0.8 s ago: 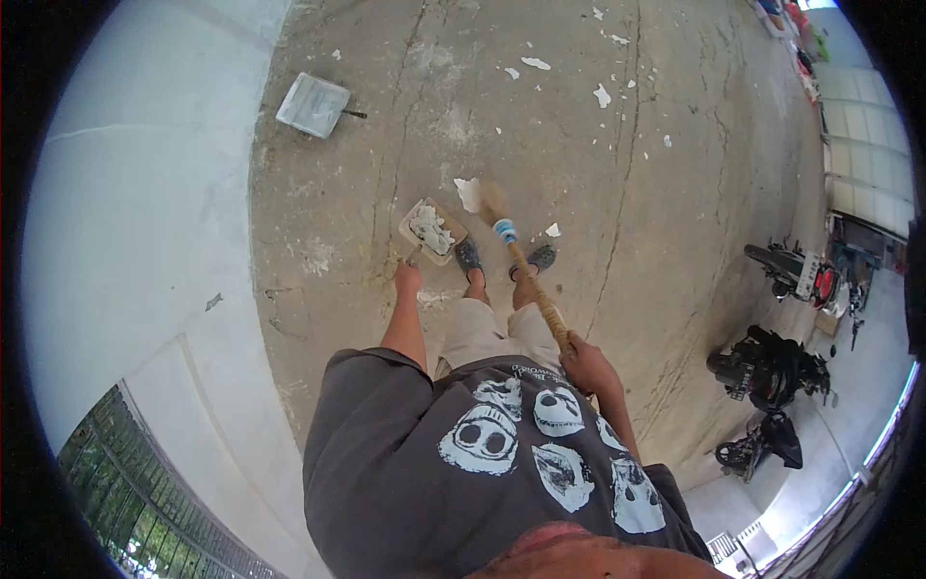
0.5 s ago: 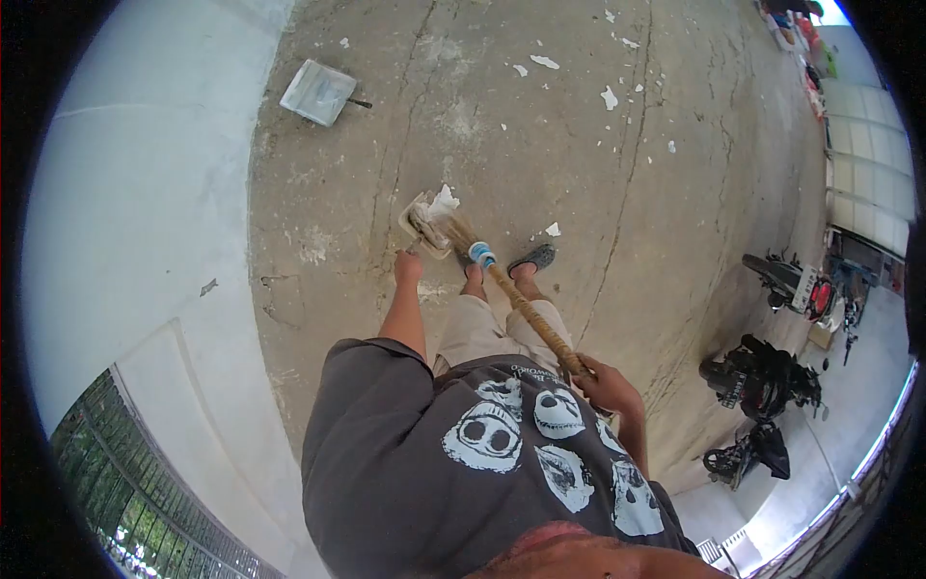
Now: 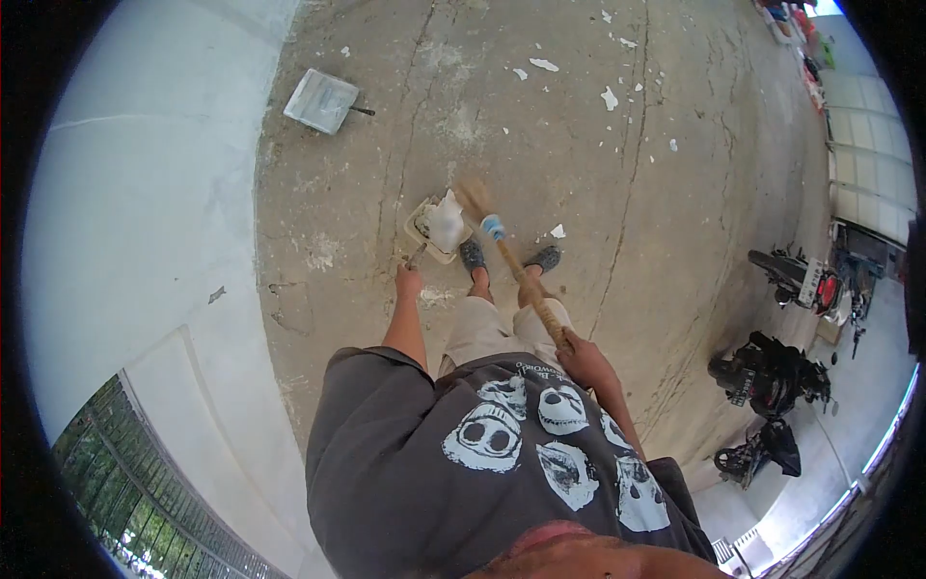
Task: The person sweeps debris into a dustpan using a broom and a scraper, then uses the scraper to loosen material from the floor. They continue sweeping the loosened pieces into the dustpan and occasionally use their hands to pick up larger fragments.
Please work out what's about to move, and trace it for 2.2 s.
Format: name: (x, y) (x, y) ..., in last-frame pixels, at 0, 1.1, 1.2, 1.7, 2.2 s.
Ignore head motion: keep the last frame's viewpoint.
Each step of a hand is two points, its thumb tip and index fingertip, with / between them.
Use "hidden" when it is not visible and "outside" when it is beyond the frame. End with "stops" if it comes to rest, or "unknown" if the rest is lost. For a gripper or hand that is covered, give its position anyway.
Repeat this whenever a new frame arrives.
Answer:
stick broom with blue collar: (517, 269) (576, 276) (575, 276) (571, 227) (526, 258)
beige long-handled dustpan: (437, 230) (435, 231) (435, 231) (443, 220) (455, 215)
flat white paint flake: hidden (477, 181) (477, 181) (477, 181) (458, 219)
left hand: (414, 268)/(406, 266) (404, 286)/(403, 286) (404, 287)/(403, 286) (399, 304)/(398, 299) (418, 297)/(417, 291)
right hand: (564, 353)/(572, 329) (624, 368)/(629, 344) (622, 367)/(629, 343) (609, 330)/(619, 307) (577, 332)/(581, 308)

